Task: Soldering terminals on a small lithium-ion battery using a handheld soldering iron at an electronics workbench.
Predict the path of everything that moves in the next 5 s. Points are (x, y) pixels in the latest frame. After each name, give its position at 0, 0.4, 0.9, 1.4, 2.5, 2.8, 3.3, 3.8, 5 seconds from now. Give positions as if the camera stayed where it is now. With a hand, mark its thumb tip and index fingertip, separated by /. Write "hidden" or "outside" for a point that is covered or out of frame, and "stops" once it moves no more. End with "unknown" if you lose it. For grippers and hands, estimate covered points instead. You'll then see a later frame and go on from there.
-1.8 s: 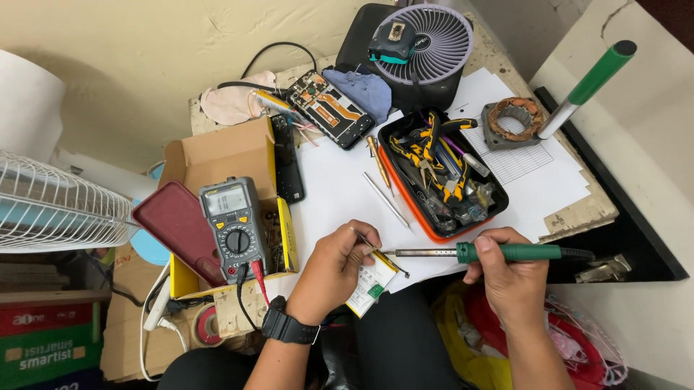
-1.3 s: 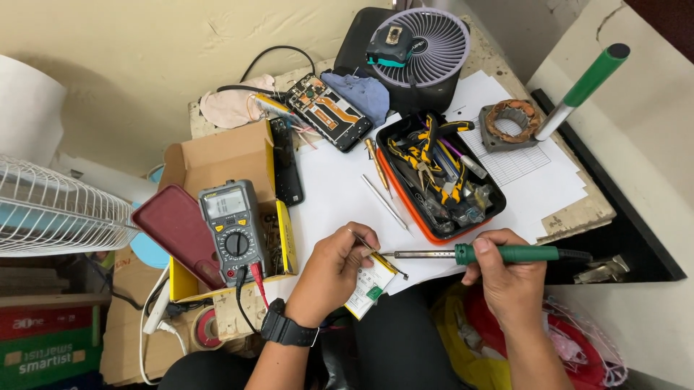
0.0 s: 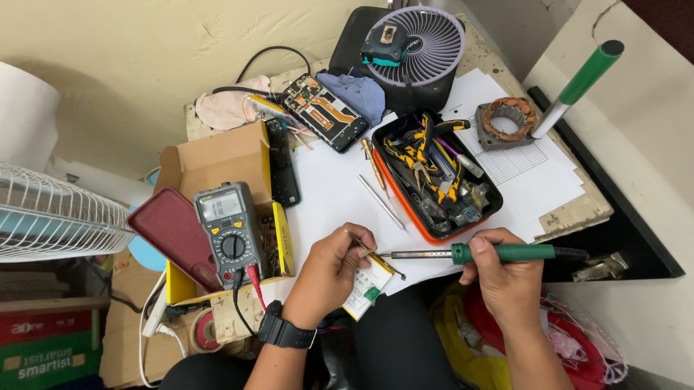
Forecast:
green-handled soldering iron: (471, 253) (471, 254) (473, 253) (481, 258) (512, 277) (487, 268) (473, 260) (470, 256) (520, 268)
white battery with yellow tape: (367, 287) (367, 287) (367, 288) (368, 287) (368, 287) (368, 287) (366, 286) (366, 286) (355, 301)
silver tweezers: (360, 243) (360, 243) (361, 243) (360, 243) (358, 240) (357, 240) (358, 240) (358, 239) (341, 229)
left hand: (354, 245)/(369, 249) (354, 244)/(370, 251) (354, 245)/(370, 250) (354, 245)/(370, 249) (355, 245)/(369, 248) (353, 245)/(369, 248) (355, 244)/(370, 248) (355, 244)/(370, 248) (354, 237)/(356, 232)
right hand: (476, 240)/(470, 248) (476, 240)/(469, 248) (479, 239)/(472, 245) (493, 244)/(485, 257) (529, 267)/(513, 268) (496, 256)/(487, 259) (483, 245)/(474, 255) (478, 240)/(471, 249) (543, 260)/(528, 260)

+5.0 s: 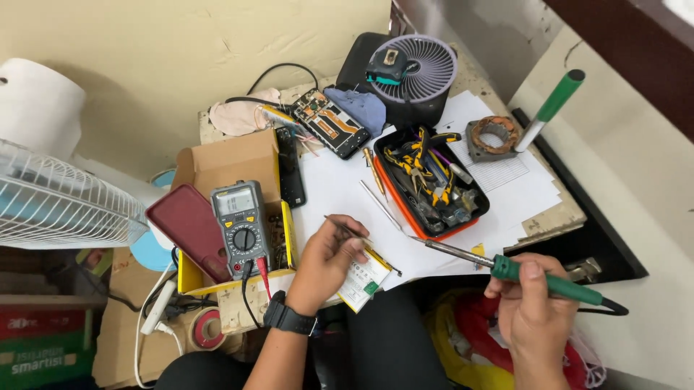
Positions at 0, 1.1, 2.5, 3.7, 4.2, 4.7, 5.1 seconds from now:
green-handled soldering iron: (510, 270) (537, 282) (554, 318) (507, 291) (532, 275) (537, 278) (536, 282)
silver tweezers: (347, 230) (355, 217) (456, 285) (352, 208) (351, 227) stops
left hand: (358, 238)/(361, 233) (346, 221)/(350, 212) (430, 272)/(426, 283) (342, 220)/(343, 221) (424, 200)/(409, 202) (419, 203)/(415, 200) (412, 200)/(414, 200)
right hand: (530, 262)/(516, 263) (549, 291)/(550, 272) (569, 326)/(566, 313) (498, 307)/(507, 298) (524, 288)/(538, 277) (531, 292)/(545, 281) (531, 292)/(545, 284)

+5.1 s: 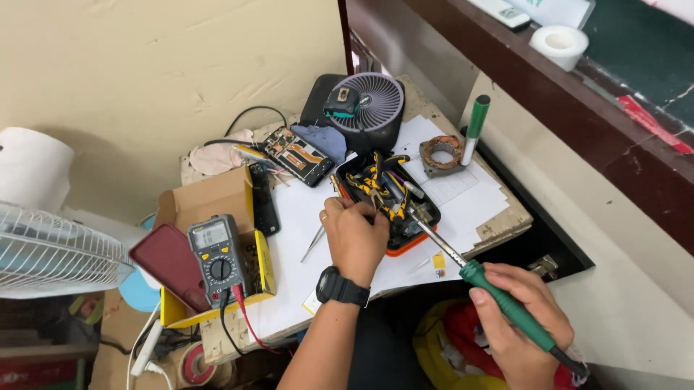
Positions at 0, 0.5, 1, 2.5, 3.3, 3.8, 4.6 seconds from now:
green-handled soldering iron: (477, 276) (466, 289) (411, 286) (338, 249) (340, 240) (338, 229) (379, 241)
white battery with yellow tape: (314, 301) (314, 301) (314, 301) (326, 302) (327, 342) (315, 313) (320, 294)
left hand: (376, 216)/(379, 216) (322, 235)/(324, 245) (356, 319)/(316, 281) (336, 288)/(320, 289) (340, 338)/(320, 337) (318, 309)/(303, 308) (330, 285)/(319, 273)
right hand: (473, 286)/(484, 277) (471, 312)/(479, 291) (399, 322)/(401, 310) (341, 270)/(326, 273) (339, 266)/(331, 260) (342, 257)/(325, 246) (372, 268)/(363, 261)

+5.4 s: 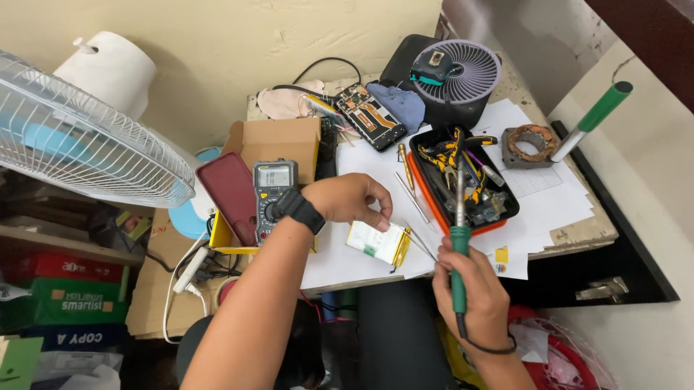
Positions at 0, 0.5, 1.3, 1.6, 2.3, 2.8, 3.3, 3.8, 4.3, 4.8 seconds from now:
green-handled soldering iron: (460, 241) (464, 245) (439, 225) (437, 242) (412, 225) (412, 233) (407, 226) (409, 226) (481, 270) (486, 273)
white battery with yellow tape: (378, 241) (374, 235) (373, 228) (373, 228) (373, 228) (373, 228) (370, 232) (365, 223) stops
left hand: (388, 231)/(384, 222) (388, 227)/(388, 220) (384, 268)/(380, 260) (380, 261)/(377, 258) (385, 261)/(376, 247) (378, 248)/(374, 247) (353, 240)/(365, 223) (373, 244)/(389, 237) (376, 241)/(382, 238) (366, 244)/(377, 241)
right hand: (439, 265)/(439, 254) (440, 268)/(443, 259) (432, 243)/(418, 233) (420, 262)/(413, 256) (403, 249)/(393, 238) (409, 255)/(394, 245) (411, 251)/(390, 239) (412, 250)/(393, 239) (477, 282)/(490, 262) (495, 277)/(493, 268)

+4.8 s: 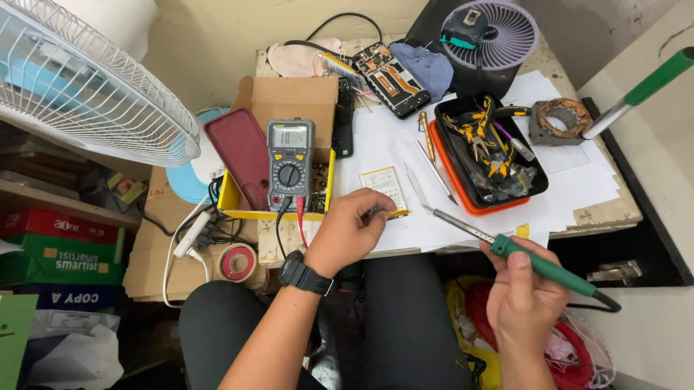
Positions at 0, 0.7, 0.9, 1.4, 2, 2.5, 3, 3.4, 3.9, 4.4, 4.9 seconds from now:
green-handled soldering iron: (507, 248) (487, 242) (486, 242) (481, 241) stops
right hand: (517, 252)/(515, 243) (498, 240)/(493, 239) (496, 239)/(491, 237) (491, 238)/(487, 235) stops

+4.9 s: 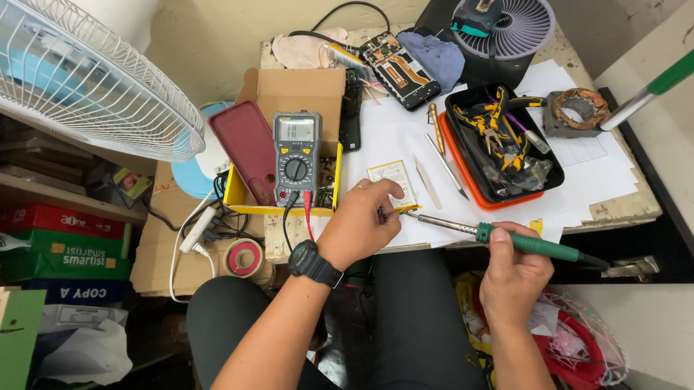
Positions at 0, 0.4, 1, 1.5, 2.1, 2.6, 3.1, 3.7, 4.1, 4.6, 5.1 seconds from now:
green-handled soldering iron: (490, 234) (490, 234) (490, 234) (501, 236) (547, 246) (549, 249) (539, 251) (487, 223) (457, 197) (438, 178) (432, 173)
silver tweezers: (427, 182) (427, 182) (427, 182) (427, 182) (427, 182) (428, 180) (411, 202) (416, 220) (412, 213) (409, 206) (406, 204)
small bundle of solder wire: (382, 216) (379, 215) (379, 214) (380, 213) (380, 178) (381, 149) stops
left hand: (389, 217)/(401, 201) (387, 216)/(400, 200) (390, 214)/(403, 205) (390, 213)/(401, 203) (404, 152)/(413, 140) (417, 171)/(419, 178) (386, 206)/(397, 195) (399, 225)/(397, 216) (392, 217)/(395, 211) (392, 212)/(392, 204) (396, 212)/(391, 204)
right hand: (501, 230)/(496, 227) (500, 230)/(496, 228) (500, 231)/(496, 227) (512, 233)/(505, 230) (564, 246)/(559, 242) (563, 248)/(557, 243) (554, 252)/(545, 245) (472, 241)/(478, 229) (437, 218)/(431, 204) (422, 206)/(416, 189) (418, 203)/(412, 186)

